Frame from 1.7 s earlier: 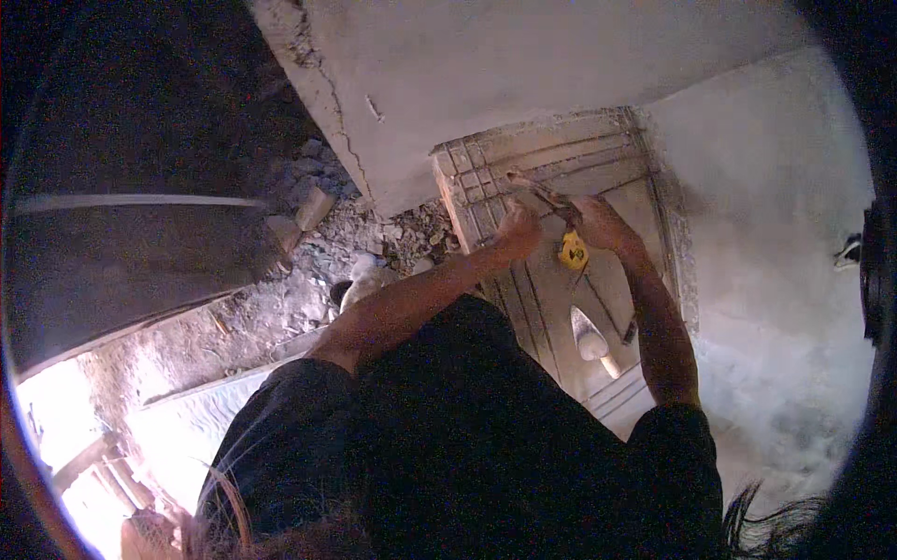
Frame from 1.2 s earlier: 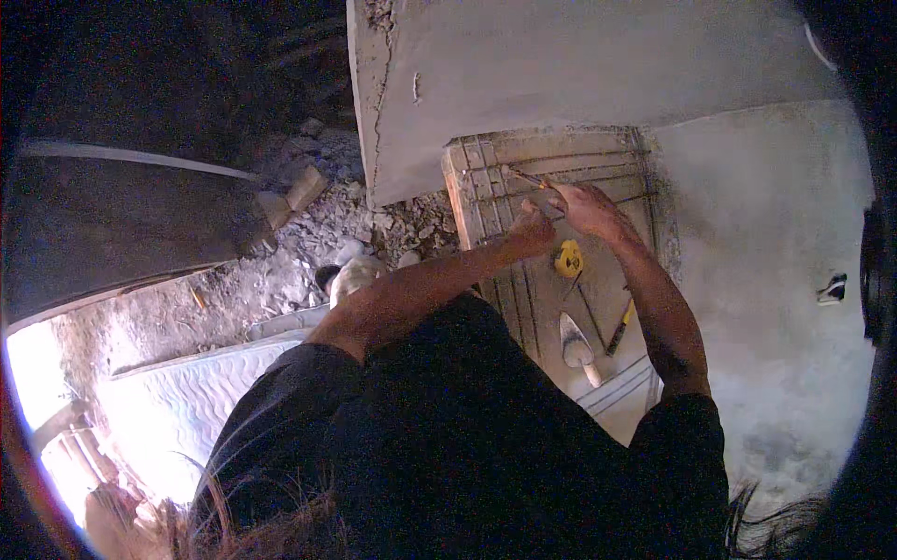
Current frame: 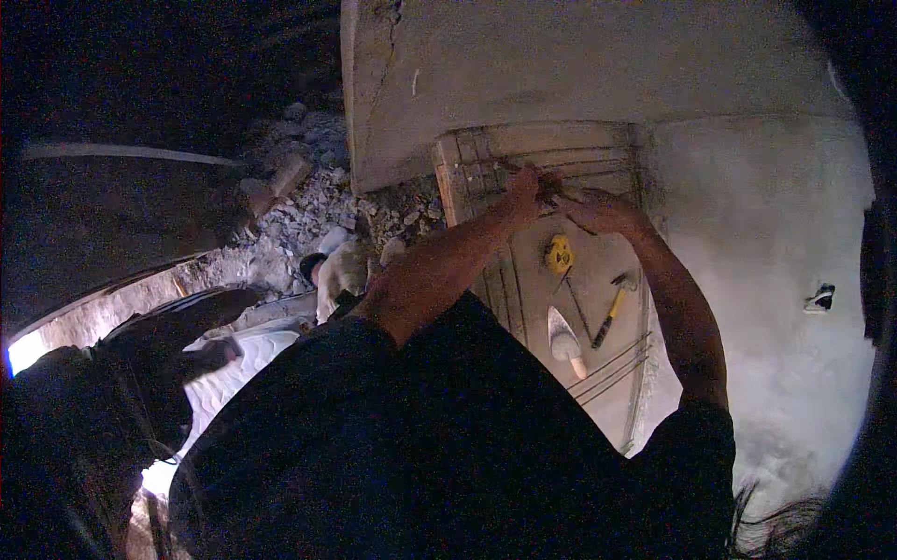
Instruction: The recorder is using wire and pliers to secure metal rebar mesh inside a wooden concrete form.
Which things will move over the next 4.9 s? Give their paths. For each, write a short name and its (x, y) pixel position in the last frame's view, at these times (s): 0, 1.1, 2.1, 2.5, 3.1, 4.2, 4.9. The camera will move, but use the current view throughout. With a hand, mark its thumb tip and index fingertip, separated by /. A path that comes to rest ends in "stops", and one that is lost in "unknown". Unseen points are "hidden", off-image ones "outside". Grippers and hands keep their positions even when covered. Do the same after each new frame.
long-handled steel pincer pliers: (548, 192) (546, 175) (548, 196) (554, 181) (539, 169) (550, 199) (548, 201)
left hand: (540, 169)/(549, 175) (525, 158)/(542, 165) (521, 161)/(537, 166) (526, 160)/(540, 164) (521, 156)/(530, 161) (537, 164)/(544, 170) (546, 188)/(538, 190)
right hand: (558, 214)/(553, 186) (555, 194)/(552, 168) (559, 204)/(563, 208) (559, 184)/(565, 178) (548, 184)/(560, 175) (557, 194)/(560, 204) (556, 213)/(559, 224)

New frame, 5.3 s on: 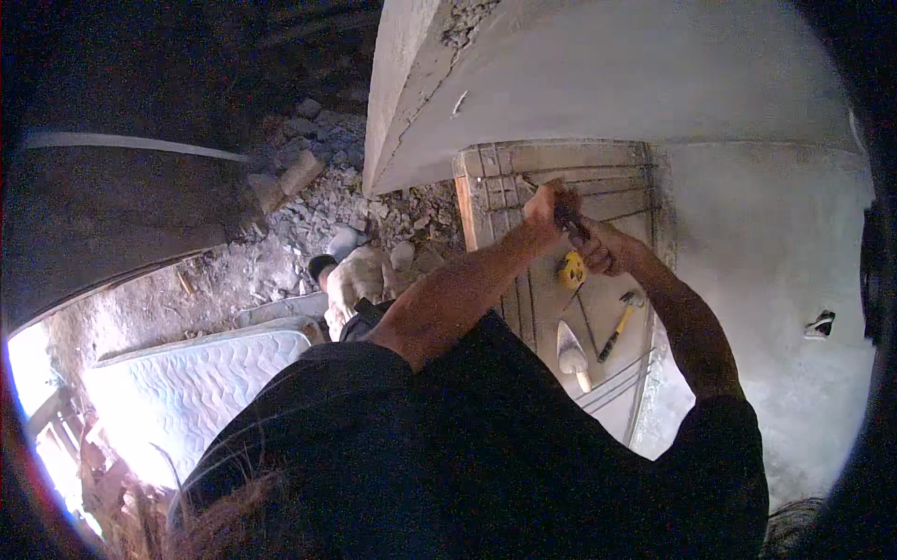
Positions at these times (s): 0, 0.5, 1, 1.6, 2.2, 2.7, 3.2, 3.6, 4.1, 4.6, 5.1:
long-handled steel pincer pliers: (566, 217) (577, 218) (585, 279) (522, 342) (559, 326) (601, 339) (593, 289) (601, 295) (587, 309) stops
short piece of thin tie wire: hidden hidden hidden (584, 307) (612, 330) (631, 346) (631, 323) (639, 292) (628, 300) (638, 262) (629, 234)
left hand: (560, 182)/(569, 191) (553, 200)/(558, 197) (586, 254)/(584, 242) (544, 335)/(548, 321) (579, 337)/(594, 320) (614, 352)/(613, 349) (615, 331)/(611, 326) (630, 300)/(621, 305) (622, 305)/(612, 310) (632, 276)/(627, 280) (628, 243)/(621, 241)
right hand: (573, 237)/(579, 234) (572, 241)/(576, 235) (579, 300)/(561, 300) (505, 359)/(503, 346) (558, 348)/(558, 339) (609, 356)/(611, 343) (588, 304)/(604, 299) (607, 305)/(611, 300) (642, 297)/(639, 299) (647, 261)/(646, 260) (639, 247)/(639, 242)

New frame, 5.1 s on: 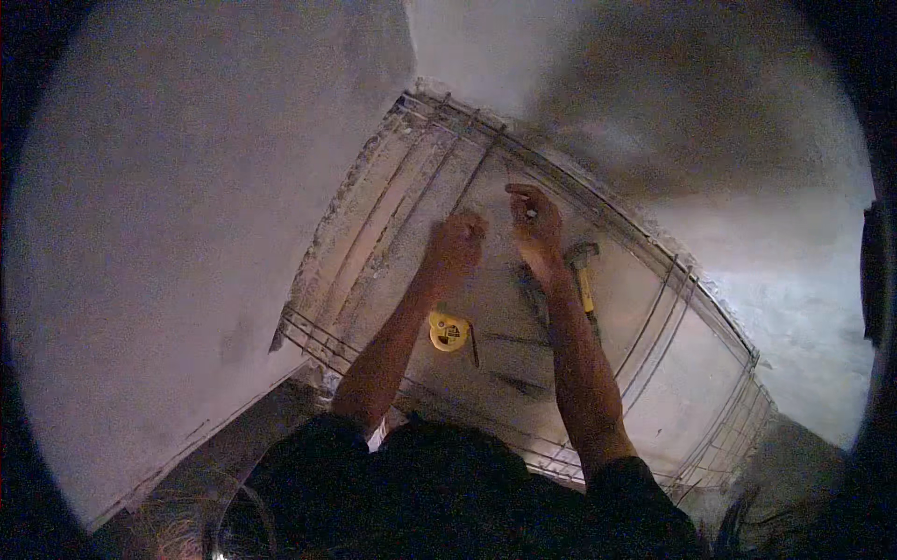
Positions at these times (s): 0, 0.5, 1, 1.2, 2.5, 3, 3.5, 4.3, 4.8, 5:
short piece of thin tie wire: (481, 216) (476, 131) hidden hidden (481, 133) (458, 137) (475, 145) hidden hidden hidden
left hand: (486, 230)/(483, 230) (468, 138)/(471, 135) (480, 147)/(475, 137) (478, 140)/(471, 128) (474, 147)/(479, 137) (466, 140)/(471, 126) (469, 151)/(467, 128) (482, 134)/(478, 127) (450, 108)/(454, 106) (462, 127)/(465, 125)
right hand: (517, 202)/(515, 193) (497, 192)/(502, 191) (491, 174)/(496, 171) (503, 182)/(505, 176) (493, 184)/(499, 181) (467, 158)/(471, 154) (488, 139)/(473, 143) (537, 357)/(521, 349) (570, 368)/(554, 358) (579, 375)/(563, 365)

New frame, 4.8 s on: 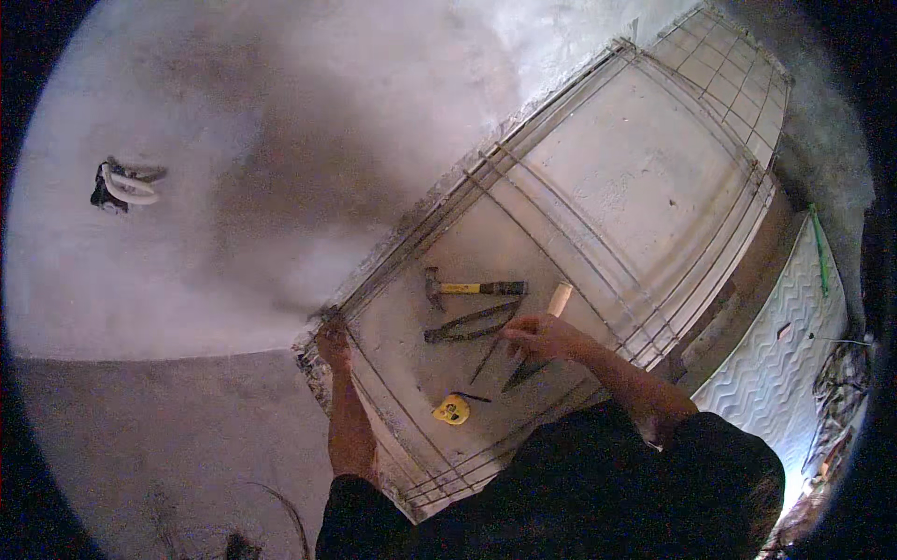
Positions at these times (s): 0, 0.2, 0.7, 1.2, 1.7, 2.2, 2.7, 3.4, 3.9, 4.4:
left hand: (326, 327)/(327, 323) (346, 320)/(345, 317) (342, 319)/(345, 318) (341, 322)/(340, 323) (338, 321)/(338, 321) (339, 325)/(340, 322) (349, 319)/(349, 318) (342, 317)/(348, 314) (344, 326)/(344, 320) (358, 299)/(355, 297)
right hand: (509, 336)/(503, 342) (528, 325)/(522, 331) (535, 323)/(529, 327) (535, 321)/(528, 326) (529, 314)/(525, 318) (531, 312)/(530, 321) (427, 320)/(425, 311) (347, 326)/(356, 318) (339, 335)/(357, 327) (361, 317)/(363, 306)

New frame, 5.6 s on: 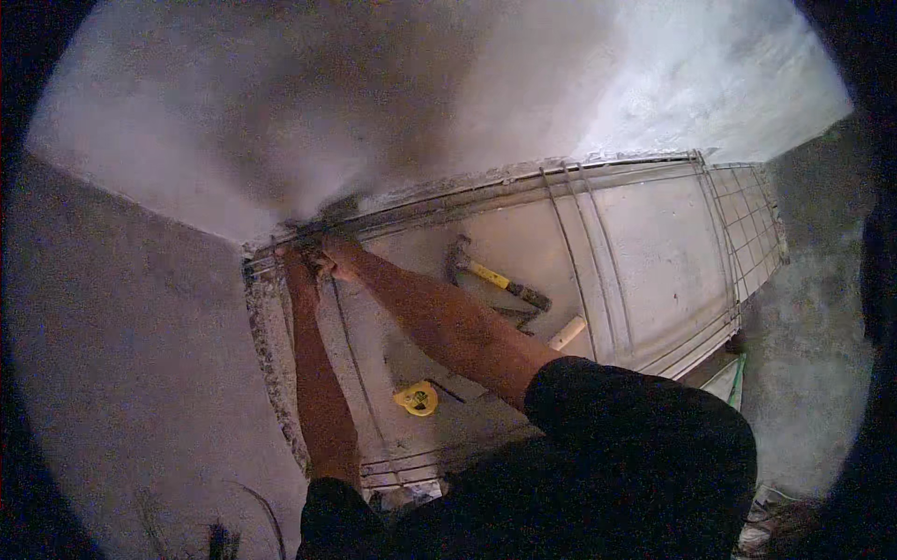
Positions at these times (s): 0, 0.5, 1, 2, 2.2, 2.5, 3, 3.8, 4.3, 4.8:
short piece of thin tie wire: (317, 252) (328, 227) (329, 234) hidden hidden hidden hidden hidden hidden hidden
left hand: (295, 237)/(316, 236) (289, 233)/(311, 225) (292, 243)/(308, 233) (325, 247)/(333, 238) (329, 246)/(336, 239) (319, 245)/(326, 242) (329, 249)/(334, 245) (331, 256)/(335, 248) (327, 253)/(331, 246) (322, 244)/(328, 240)
right hand: (322, 238)/(317, 238) (339, 241)/(337, 226) (332, 246)/(334, 239) (401, 355)/(394, 324) (536, 380)/(528, 366) (645, 357)/(631, 354) (638, 363)/(626, 361) (632, 367)/(624, 365) (627, 368)/(620, 366) (646, 364)/(640, 361)

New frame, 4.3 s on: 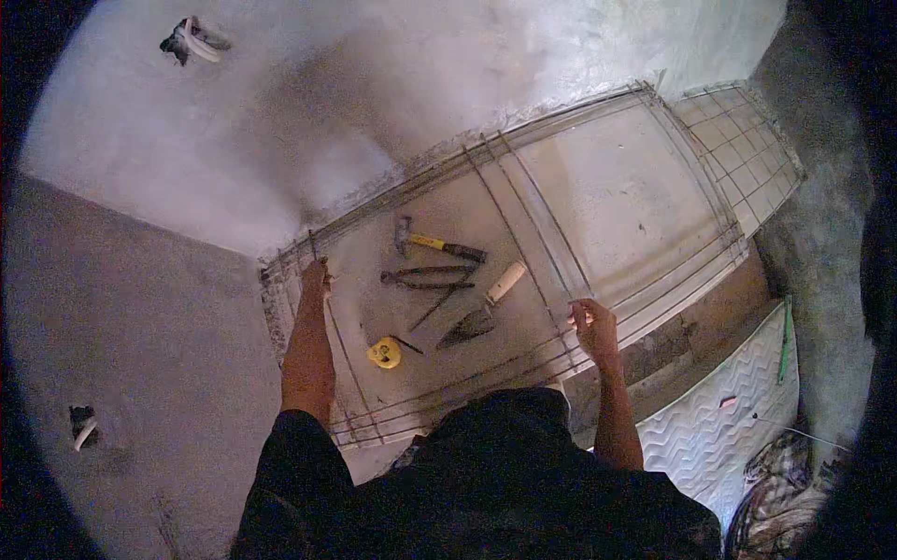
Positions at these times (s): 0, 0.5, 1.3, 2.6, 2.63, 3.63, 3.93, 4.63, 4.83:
long-handled steel pincer pliers: (426, 277) (426, 277) (426, 277) (426, 277) (425, 275) (322, 213) (333, 207) (309, 223) (314, 217)
left hand: (317, 265)/(322, 260) (317, 261)/(323, 258) (318, 259)/(323, 256) (332, 245)/(337, 239) (333, 243)/(338, 237) (347, 225)/(354, 218) stops
right hand: (576, 304)/(573, 305) (598, 297)/(595, 296) (598, 296)/(595, 296) (442, 278)/(430, 260) (446, 277)/(433, 260) (336, 211)/(323, 216) (345, 219)/(337, 212) (330, 233)/(317, 230) (329, 218)/(321, 216)

